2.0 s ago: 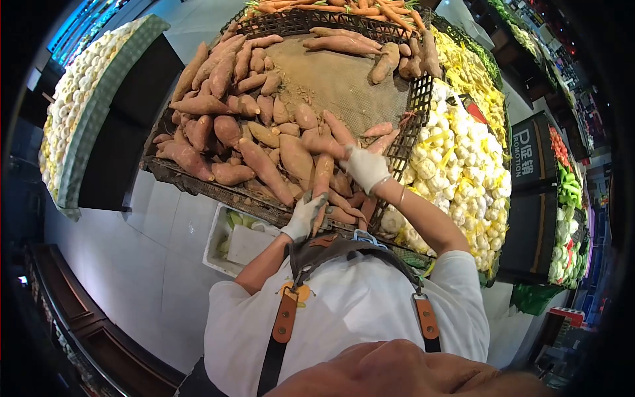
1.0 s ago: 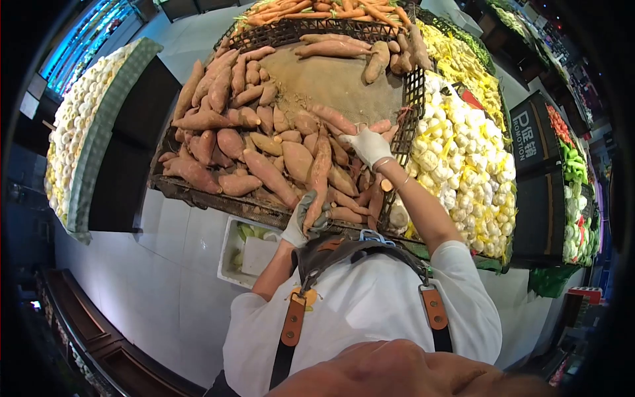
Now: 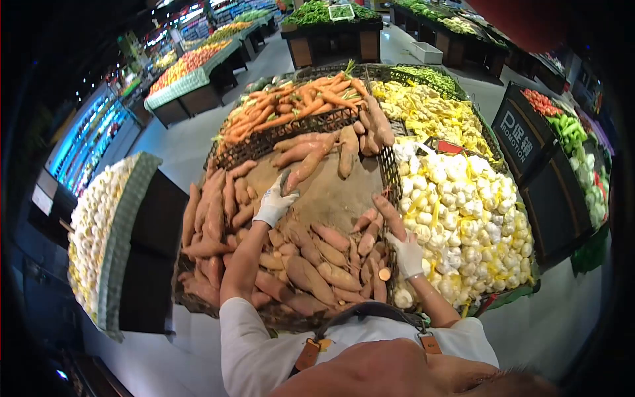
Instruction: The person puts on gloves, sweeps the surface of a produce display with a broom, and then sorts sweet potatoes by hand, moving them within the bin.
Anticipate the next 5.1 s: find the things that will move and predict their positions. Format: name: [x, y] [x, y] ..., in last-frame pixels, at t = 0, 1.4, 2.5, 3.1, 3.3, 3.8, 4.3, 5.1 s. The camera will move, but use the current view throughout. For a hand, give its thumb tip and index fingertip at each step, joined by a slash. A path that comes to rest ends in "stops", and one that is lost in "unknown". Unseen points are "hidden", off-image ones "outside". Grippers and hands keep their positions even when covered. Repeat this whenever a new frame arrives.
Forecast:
long slender sweet potato: [309, 165] [312, 136] [303, 136] stops
left hand: [298, 193]/[287, 172] [298, 141]/[292, 125] [280, 303]/[264, 289] [280, 303]/[264, 289] [279, 303]/[264, 290] [275, 294]/[260, 285] stops

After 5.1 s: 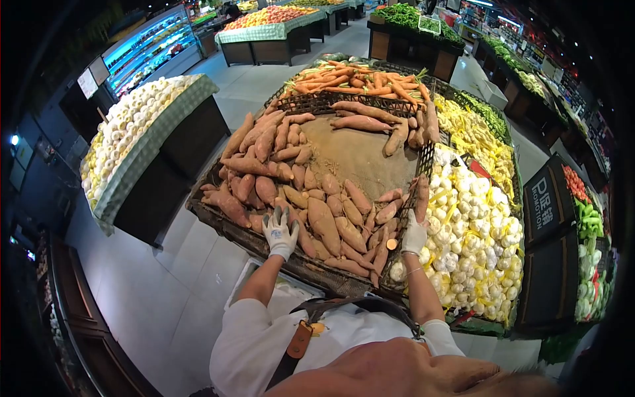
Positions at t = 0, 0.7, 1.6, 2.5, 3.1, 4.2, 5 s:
long crooked sweet potato: [422, 199] [422, 200] [421, 201] [400, 192] [367, 109] [380, 106] [386, 109]
left hand: [296, 224]/[285, 208] [295, 222]/[285, 206] [295, 226]/[287, 207] [256, 179]/[254, 161] [258, 183]/[260, 169] [256, 179]/[257, 169] [254, 179]/[252, 170]
right hand: [413, 223]/[411, 210] [413, 222]/[410, 209] [410, 219]/[417, 216] [401, 204]/[413, 201] [377, 122]/[382, 114] [391, 106]/[400, 101] [272, 144]/[275, 144]

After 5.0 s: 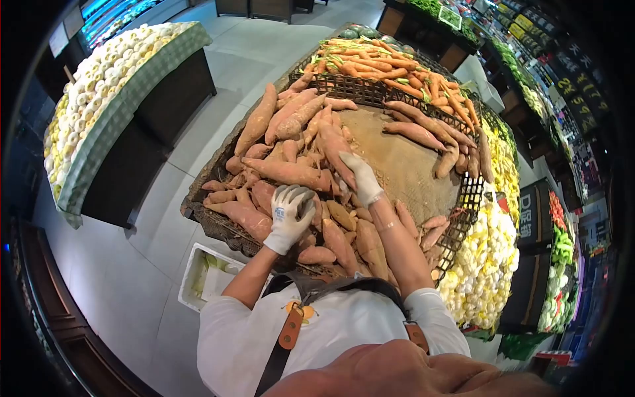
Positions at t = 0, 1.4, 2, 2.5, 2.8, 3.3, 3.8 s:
thick pink scuffed sweet potato: [337, 154] [389, 254] [375, 260] [380, 234] [406, 233] [386, 211] [382, 235]
large tapered orange-pink sweet potato: [289, 174] [348, 230] [350, 229] [351, 229] [353, 227] [351, 227] [346, 225]
left hand: [312, 205]/[311, 193] [346, 253]/[339, 222] [349, 253]/[337, 220] [350, 254]/[337, 219] [353, 251]/[342, 222] [349, 250]/[344, 223] [328, 224]/[339, 239]
right hand: [342, 159]/[338, 153] [379, 284]/[392, 264] [372, 286]/[393, 267] [375, 256]/[398, 243] [389, 256]/[421, 243] [381, 244]/[400, 222] [390, 246]/[387, 237]

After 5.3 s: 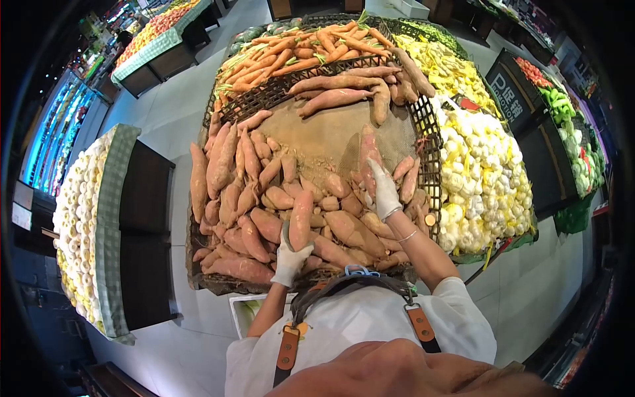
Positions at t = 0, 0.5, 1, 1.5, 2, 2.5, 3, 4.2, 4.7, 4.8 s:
thick pink scuffed sweet potato: [370, 159] [337, 112] [336, 112] [343, 116] [337, 109] [338, 113] [351, 108] [336, 116] stops
large tapered orange-pink sweet potato: [301, 218] [301, 218] [300, 218] [300, 219] [301, 219] [308, 186] [355, 90] [343, 95] stops
left hand: [313, 244]/[285, 220] [312, 243]/[290, 221] [311, 243]/[287, 220] [310, 244]/[289, 223] [310, 244]/[290, 222] [319, 213]/[296, 186] [342, 106]/[345, 81] [363, 224]/[367, 213] [381, 254]/[388, 246] [382, 265]/[390, 259]
right hand: [373, 163]/[368, 166] [331, 109]/[348, 114] [335, 109]/[346, 112] [327, 121]/[342, 121] [325, 106]/[349, 110] [340, 105]/[345, 113] [356, 109]/[349, 111] [375, 172]/[370, 172] [400, 193]/[390, 185] [400, 201]/[386, 195]

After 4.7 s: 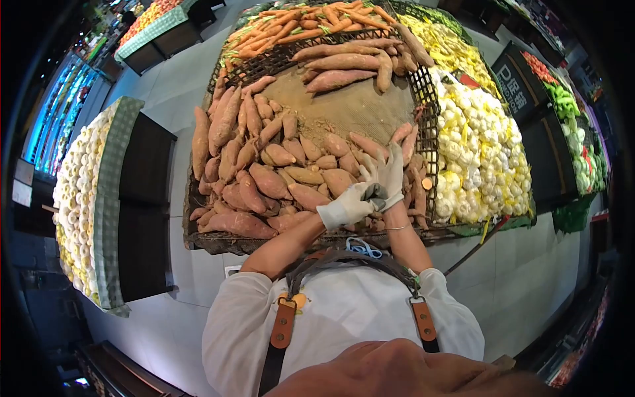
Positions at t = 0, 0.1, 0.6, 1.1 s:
left hand: [377, 204]/[384, 197] [377, 218]/[386, 212] [376, 225]/[383, 219] [335, 156]/[345, 139]
right hand: [396, 146]/[387, 143] [397, 155]/[383, 152] [377, 146]/[376, 141] [356, 137]/[356, 137]

